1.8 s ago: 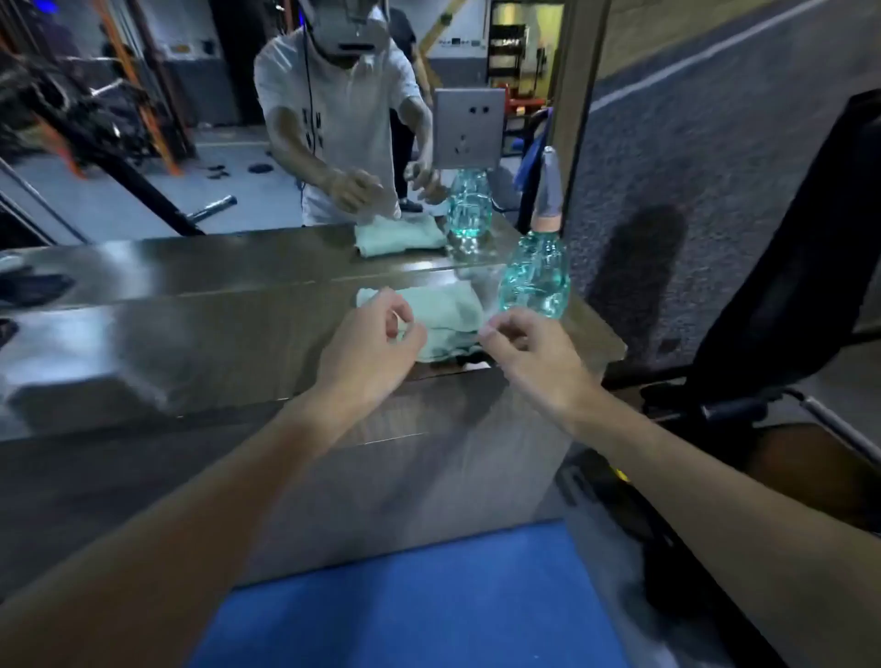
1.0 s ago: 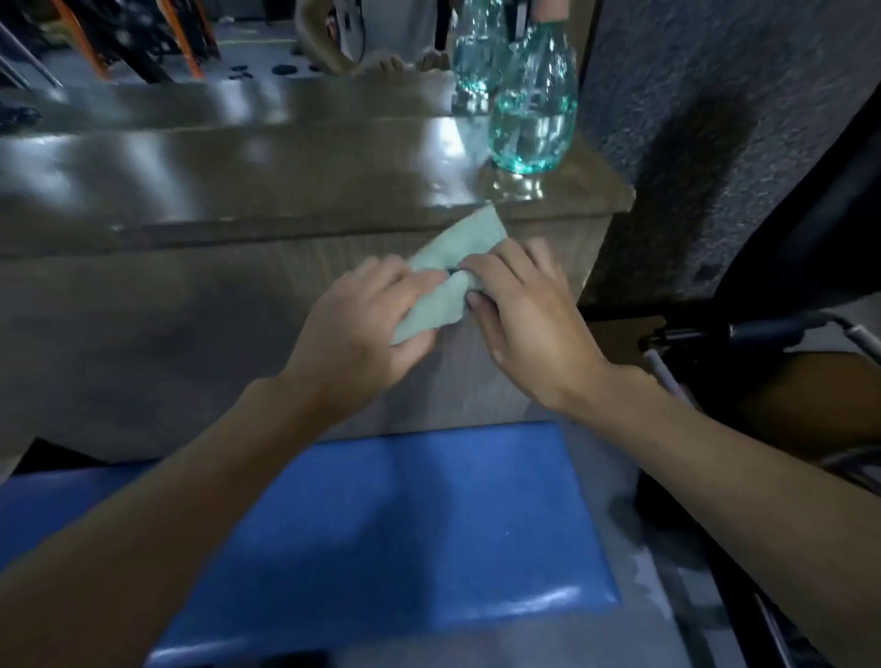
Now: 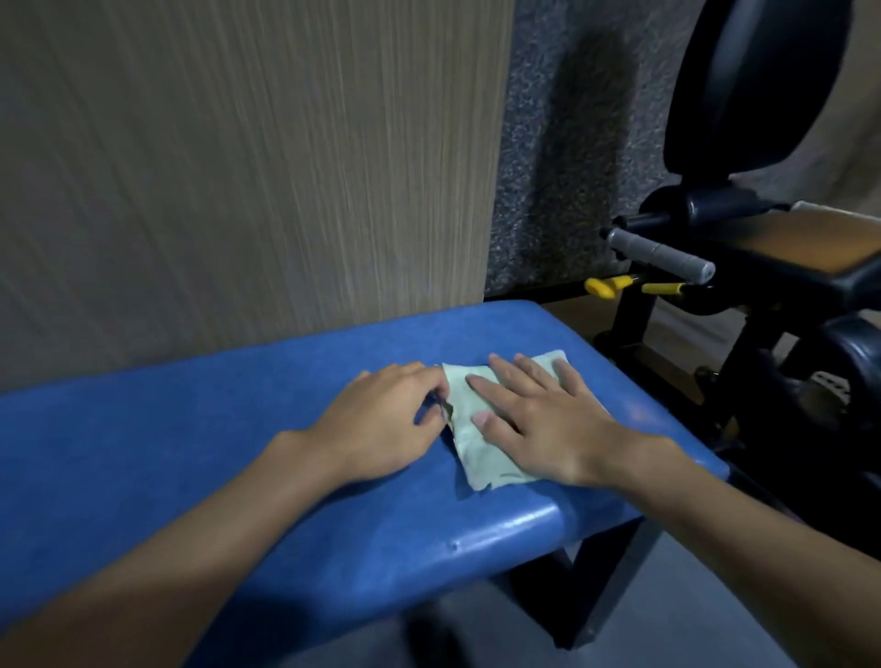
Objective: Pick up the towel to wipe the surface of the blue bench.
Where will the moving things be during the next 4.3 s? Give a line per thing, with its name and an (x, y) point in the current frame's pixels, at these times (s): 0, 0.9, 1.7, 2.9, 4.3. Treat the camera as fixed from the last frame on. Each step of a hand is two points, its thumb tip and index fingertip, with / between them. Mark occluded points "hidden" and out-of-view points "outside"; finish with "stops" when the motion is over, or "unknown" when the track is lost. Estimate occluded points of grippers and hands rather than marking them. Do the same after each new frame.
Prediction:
light green towel: (507, 417) (566, 383) (529, 333) (504, 329) (476, 321)
left hand: (437, 404)/(443, 402) (512, 426)/(479, 363) (516, 428)/(484, 367) (474, 419)/(451, 356) (451, 436)/(433, 377)
right hand: (479, 411)/(470, 373) (554, 385)/(551, 345) (521, 339)/(517, 312) (489, 331)/(488, 304) (451, 333)/(454, 307)

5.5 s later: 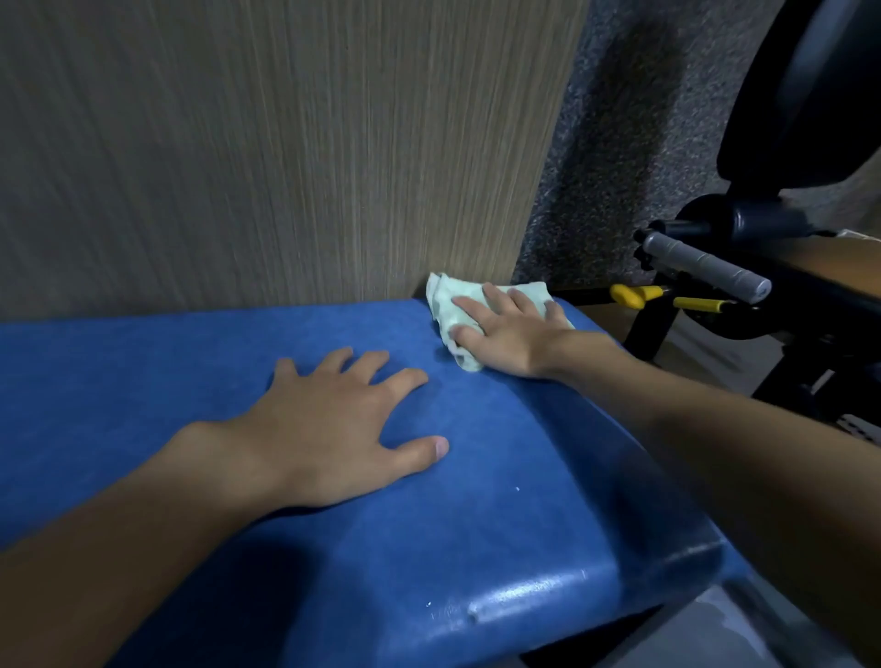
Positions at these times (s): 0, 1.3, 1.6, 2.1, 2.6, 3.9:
light green towel: (489, 315) (463, 308) (479, 342) (540, 473) (438, 308) (508, 527)
left hand: (444, 445)/(426, 371) (405, 442)/(398, 373) (411, 441)/(395, 375) (380, 444)/(371, 378) (374, 445)/(370, 369) (603, 547)/(539, 446)
right hand: (456, 328)/(457, 298) (428, 319)/(432, 292) (440, 356)/(437, 319) (480, 500)/(461, 409) (403, 319)/(405, 293) (579, 394)/(554, 384)

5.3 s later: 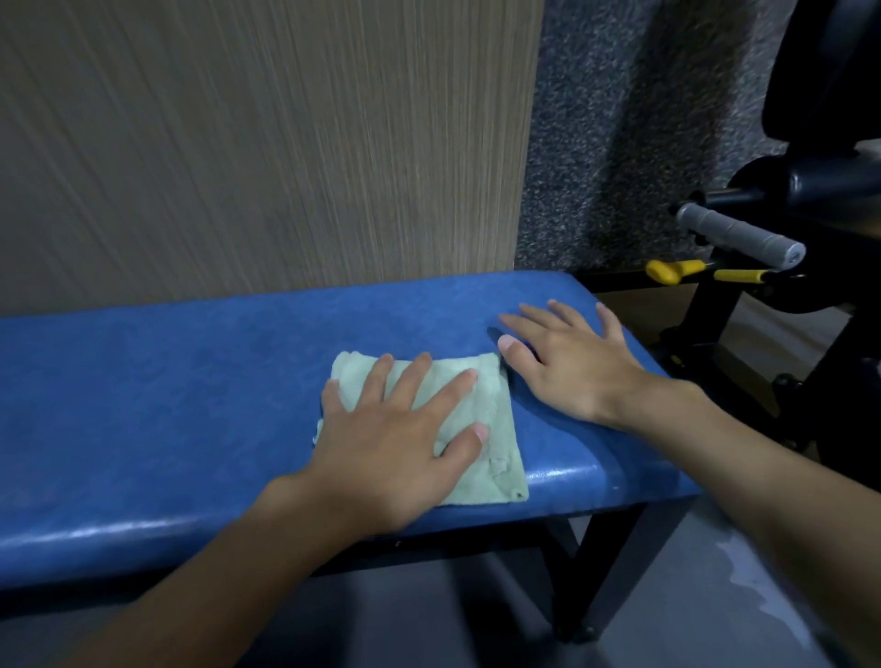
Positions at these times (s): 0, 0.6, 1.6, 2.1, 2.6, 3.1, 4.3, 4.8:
light green towel: (424, 424) (413, 292) (405, 328) (404, 322) (394, 428) (387, 300) (375, 314) (368, 346)
left hand: (480, 423)/(471, 363) (448, 289)/(436, 271) (450, 331)/(438, 299) (446, 328)/(439, 296) (460, 437)/(449, 367) (430, 303)/(424, 278) (419, 319)/(415, 290) (416, 352)/(416, 316)
right hand: (505, 338)/(498, 322) (496, 348)/(491, 324) (488, 352)/(488, 324) (488, 352)/(487, 325) (486, 348)/(483, 324) (478, 357)/(477, 327) (466, 356)/(466, 323) (466, 356)/(466, 324)

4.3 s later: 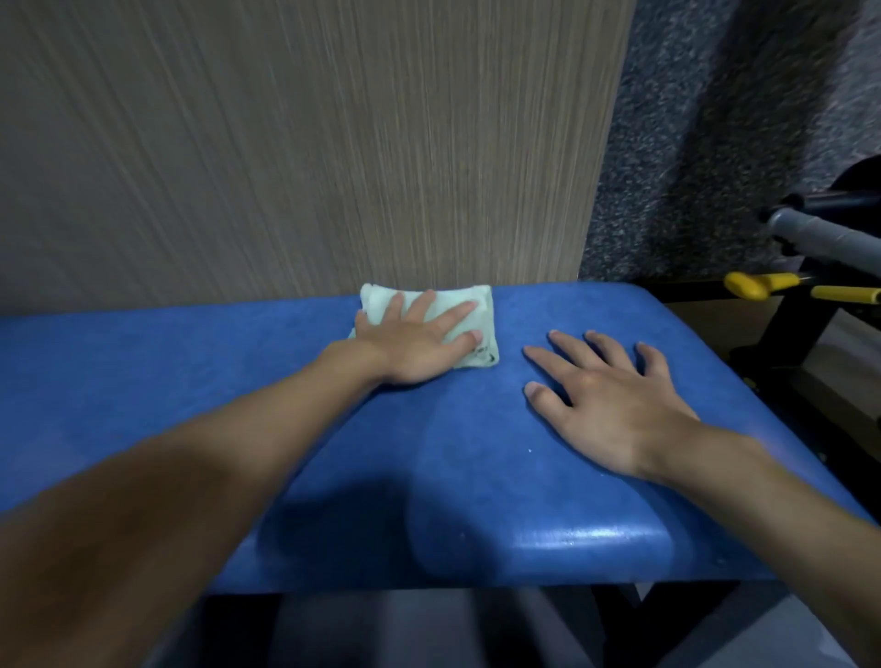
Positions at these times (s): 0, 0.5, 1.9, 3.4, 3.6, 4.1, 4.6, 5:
light green towel: (427, 325) (419, 361) (396, 436) (382, 447) (388, 367) (385, 330) (359, 464) (376, 313)
left hand: (474, 333)/(469, 300) (472, 372)/(472, 330) (460, 460)/(469, 391) (443, 469)/(456, 398) (435, 381)/(442, 335) (429, 341)/(432, 309) (426, 486)/(437, 406) (420, 322)/(418, 293)
right hand: (529, 379)/(527, 340) (530, 379)/(527, 341) (514, 377)/(516, 342) (500, 362)/(496, 328) (497, 367)/(494, 333) (495, 368)/(493, 333) (486, 359)/(486, 330) (473, 373)/(472, 336)

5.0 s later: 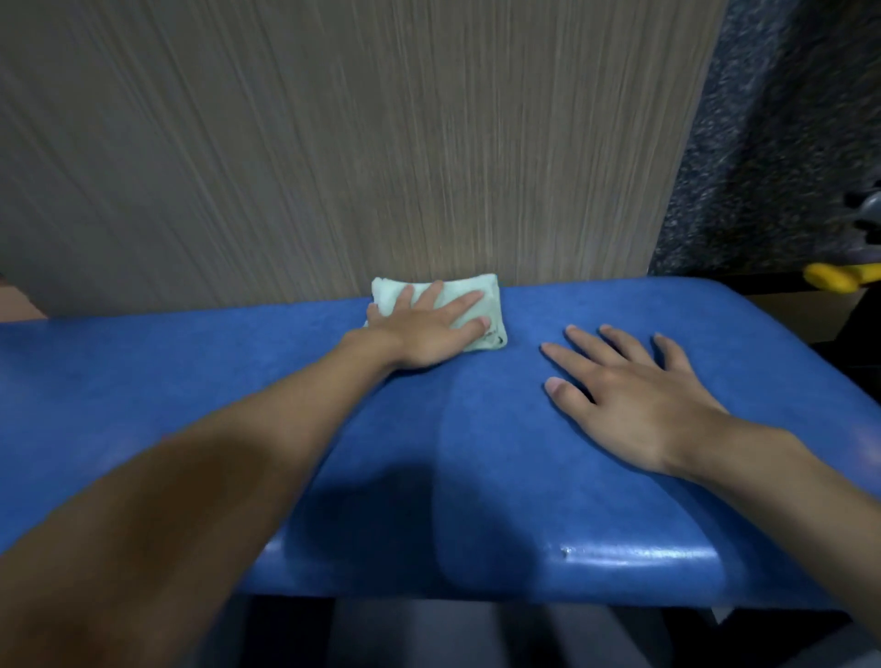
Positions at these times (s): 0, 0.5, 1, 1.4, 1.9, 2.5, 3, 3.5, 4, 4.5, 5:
light green towel: (438, 313) (417, 403) (412, 376) (411, 311) (376, 479) (409, 308) (363, 465) (388, 343) (373, 379) (358, 417) (371, 320)
left hand: (485, 321)/(478, 291) (479, 425)/(483, 366) (465, 390)/(466, 342) (456, 320)/(454, 293) (447, 523)/(463, 417) (456, 313)/(452, 287) (435, 498)/(443, 406) (436, 351)/(436, 315) (424, 392)/(429, 345) (413, 432)/(419, 373) (416, 328)/(417, 300)
right hand: (550, 375)/(542, 335) (549, 376)/(542, 341) (525, 381)/(524, 341) (525, 379)/(523, 341) (519, 374)/(520, 335) (513, 377)/(512, 337) (513, 378)/(514, 344) (492, 376)/(492, 339) (490, 376)/(492, 341) (471, 385)/(475, 347) (476, 387)/(475, 345)

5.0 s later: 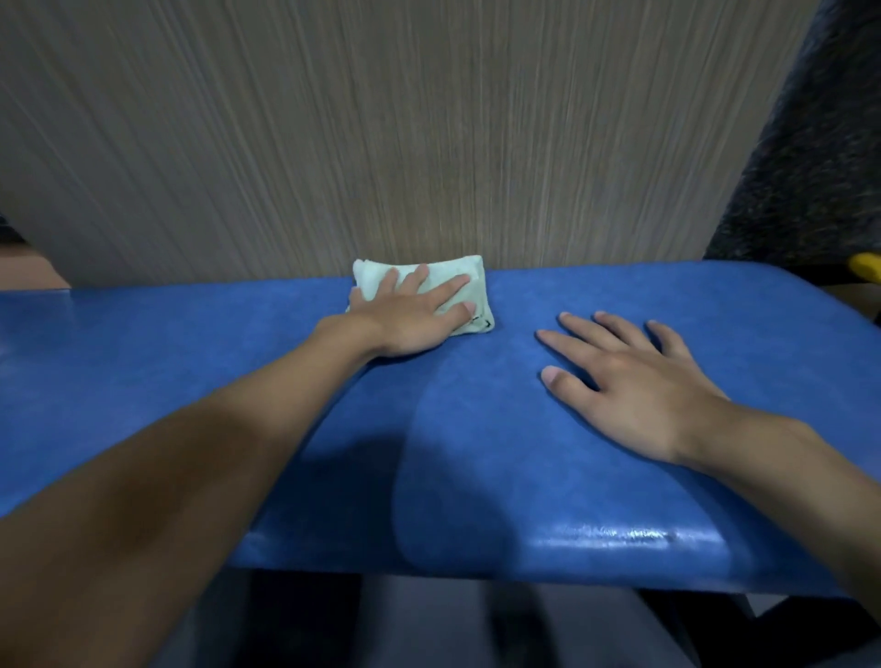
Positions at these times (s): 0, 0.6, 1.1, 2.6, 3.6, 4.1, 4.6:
light green towel: (420, 296) (374, 468) (408, 288) (384, 338) (387, 288) (326, 448) (370, 317)
left hand: (470, 305)/(466, 277) (455, 500)/(458, 400) (455, 294)/(450, 267) (432, 353)/(437, 311) (432, 295)/(431, 269) (389, 487)/(414, 395) (411, 328)/(418, 292)
right hand: (548, 365)/(537, 323) (521, 353)/(515, 318) (516, 357)/(510, 321) (493, 352)/(493, 317) (476, 353)/(474, 318) (476, 356)/(476, 321) (464, 347)/(464, 311)

